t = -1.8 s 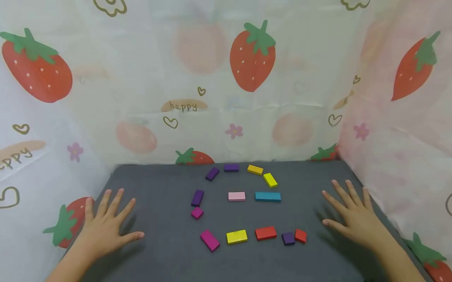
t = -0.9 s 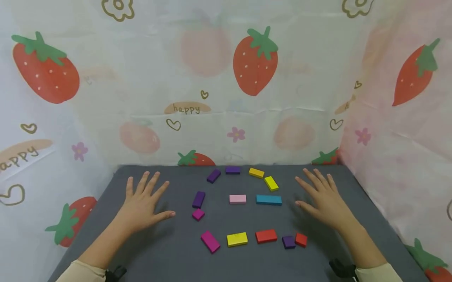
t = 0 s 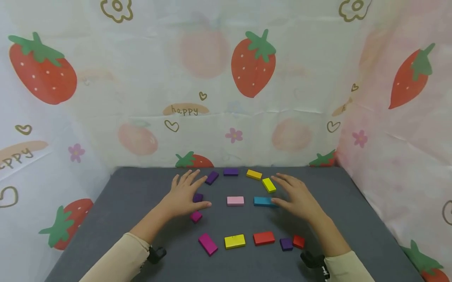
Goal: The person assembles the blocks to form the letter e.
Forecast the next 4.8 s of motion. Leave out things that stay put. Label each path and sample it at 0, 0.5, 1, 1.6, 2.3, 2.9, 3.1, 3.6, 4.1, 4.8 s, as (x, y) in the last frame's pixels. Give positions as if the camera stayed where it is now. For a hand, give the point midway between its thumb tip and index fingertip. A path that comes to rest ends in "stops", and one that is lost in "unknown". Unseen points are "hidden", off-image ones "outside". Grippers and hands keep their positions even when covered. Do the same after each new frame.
long blue block: (266, 201) (266, 201) (266, 201) (266, 201) (263, 202) (257, 201) stops
left hand: (208, 187) (223, 185) (231, 187) (236, 193) (235, 196) stops
right hand: (267, 186) (262, 188) (255, 190) (252, 195) (255, 196) (249, 195) stops

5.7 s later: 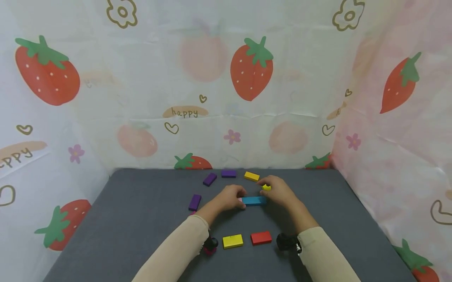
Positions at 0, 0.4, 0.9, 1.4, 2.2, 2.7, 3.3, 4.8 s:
right hand: (254, 184) (261, 181) (261, 181) (260, 182) (259, 183) (258, 185) (258, 185) (247, 172)

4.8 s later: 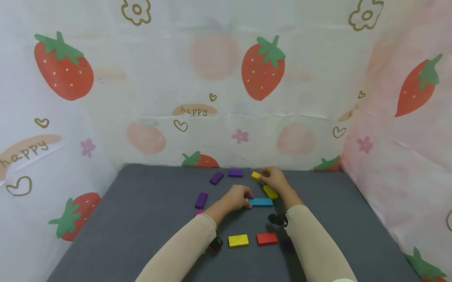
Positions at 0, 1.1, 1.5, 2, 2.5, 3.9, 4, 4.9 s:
right hand: (255, 172) (250, 174) (249, 177) (250, 178) (250, 178) (253, 172) (254, 173) (265, 188)

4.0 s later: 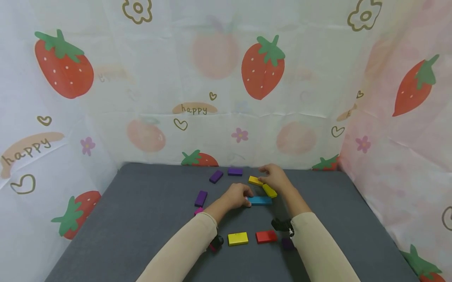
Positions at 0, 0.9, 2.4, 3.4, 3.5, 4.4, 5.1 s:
left hand: (248, 196) (249, 196) (250, 196) (234, 168) stops
right hand: (254, 172) (265, 186) (264, 191) stops

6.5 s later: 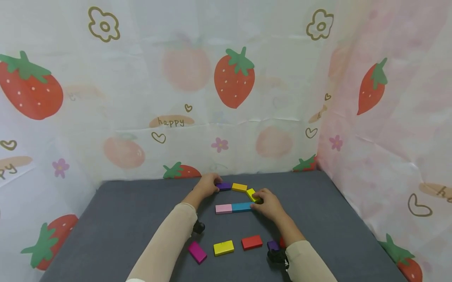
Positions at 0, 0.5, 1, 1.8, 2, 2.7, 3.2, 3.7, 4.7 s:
left hand: (218, 182) (220, 183) (220, 183) (219, 183) (217, 180) (201, 179) (199, 182) stops

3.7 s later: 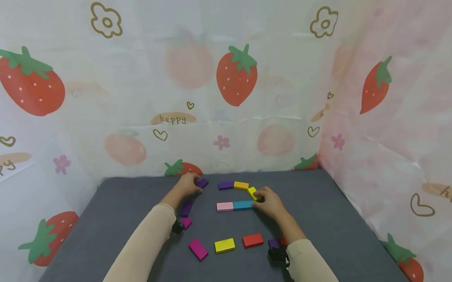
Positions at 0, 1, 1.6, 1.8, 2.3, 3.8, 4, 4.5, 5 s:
purple rectangular block: (202, 184) (202, 184) (209, 185) (211, 186) (211, 188) stops
left hand: (200, 181) (200, 182) (208, 183) (209, 184) stops

